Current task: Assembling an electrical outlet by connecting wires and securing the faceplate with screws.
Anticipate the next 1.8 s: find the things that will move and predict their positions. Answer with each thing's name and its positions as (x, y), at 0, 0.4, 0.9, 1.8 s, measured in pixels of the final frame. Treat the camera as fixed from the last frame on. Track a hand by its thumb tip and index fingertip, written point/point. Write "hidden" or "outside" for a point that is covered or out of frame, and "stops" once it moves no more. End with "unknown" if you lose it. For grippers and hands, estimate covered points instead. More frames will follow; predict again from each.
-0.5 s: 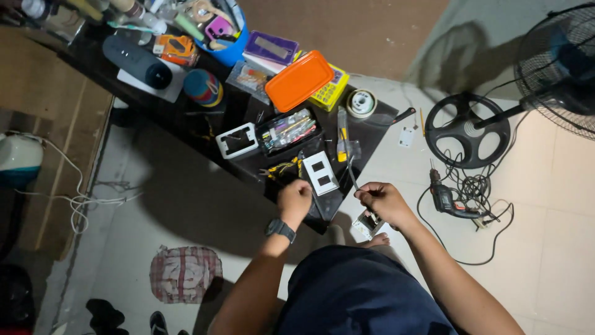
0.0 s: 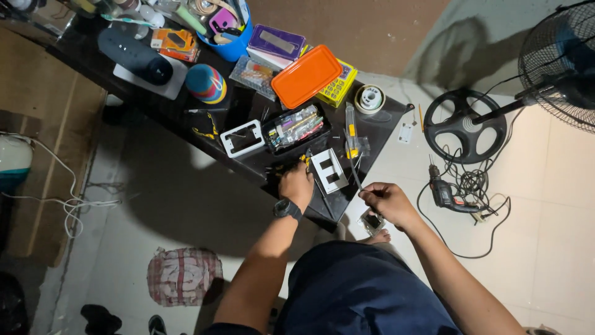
yellow and black pliers: (295, 165) (287, 162) (277, 167) (277, 167)
left hand: (310, 175)/(304, 171) (301, 173)/(298, 171) (310, 158)/(312, 152) (334, 141)/(339, 133)

